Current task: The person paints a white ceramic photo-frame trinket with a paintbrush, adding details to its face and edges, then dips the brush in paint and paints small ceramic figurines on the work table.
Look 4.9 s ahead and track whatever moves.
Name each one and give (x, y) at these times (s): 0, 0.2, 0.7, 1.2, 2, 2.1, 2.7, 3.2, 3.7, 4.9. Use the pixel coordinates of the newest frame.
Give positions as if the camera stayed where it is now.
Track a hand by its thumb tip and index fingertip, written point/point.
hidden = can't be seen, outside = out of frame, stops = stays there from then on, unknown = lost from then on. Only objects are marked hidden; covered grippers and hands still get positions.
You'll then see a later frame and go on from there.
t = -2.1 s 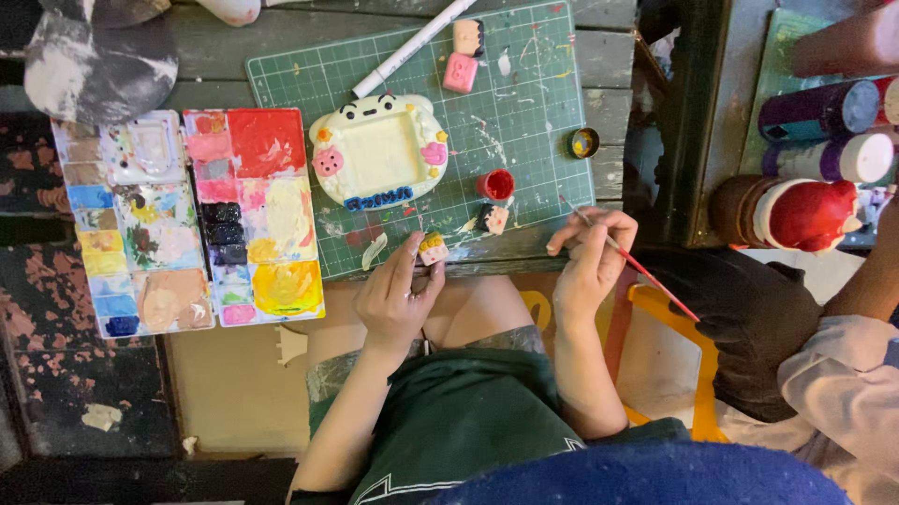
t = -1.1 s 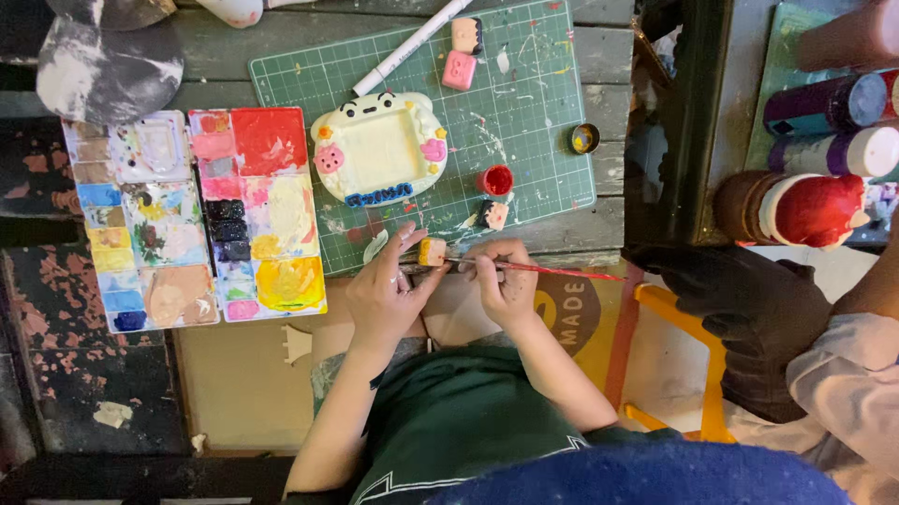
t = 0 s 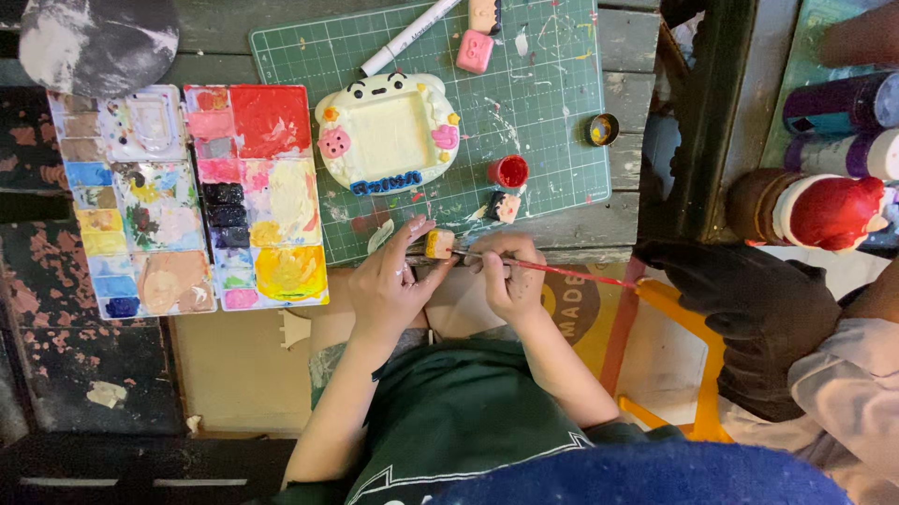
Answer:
thin red paintbrush: (545, 268) (545, 270) (544, 271) (544, 270) (642, 239) (635, 237) (611, 242) (613, 244) (617, 239) (526, 247)
yellow-haired square face figurine: (440, 244) (441, 245) (440, 244) (441, 244) (441, 222) (443, 187) (530, 91) stops
black-haired square face figurine: (485, 14) (485, 14) (485, 14) (485, 14) hidden hidden hidden hidden hidden (433, 224)
left hand: (449, 255)/(419, 216) (449, 256)/(419, 216) (449, 256)/(420, 216) (449, 257)/(422, 217) (435, 230)/(421, 176) (434, 202)/(429, 140) (477, 63)/(485, 9) (468, 42)/outside (467, 34)/outside (433, 237)/(409, 211)
right hand: (490, 249)/(492, 248) (494, 250)/(496, 248) (491, 251)/(492, 249) (493, 251)/(495, 250) (598, 203)/(596, 205) (587, 199)/(586, 203) (567, 206)/(569, 209) (571, 206)/(571, 210) (572, 198)/(573, 203) (468, 234)/(477, 231)

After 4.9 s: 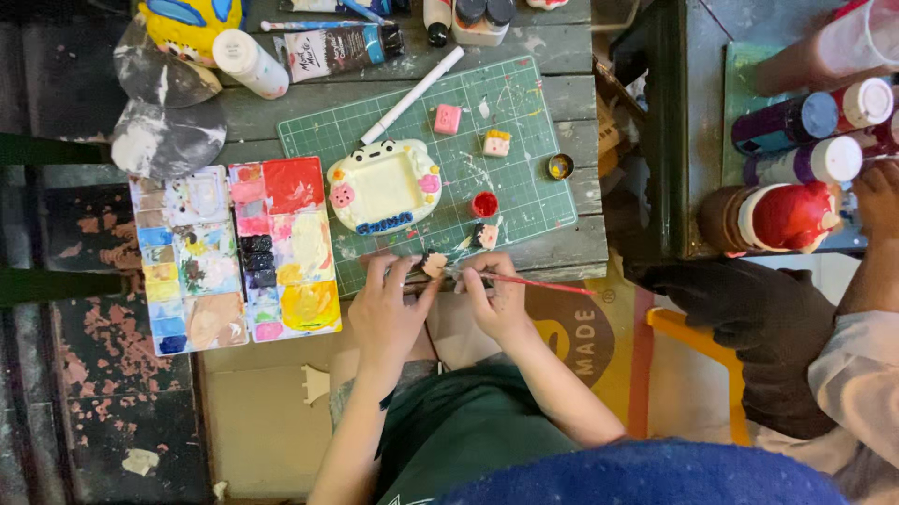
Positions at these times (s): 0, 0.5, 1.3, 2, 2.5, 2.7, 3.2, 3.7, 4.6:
thin red paintbrush: (524, 281) (538, 296) (539, 299) (537, 311) stops
right hand: (470, 273)/(477, 270) (483, 279)/(496, 278) (483, 278)/(497, 277) (486, 284)/(496, 279) stops

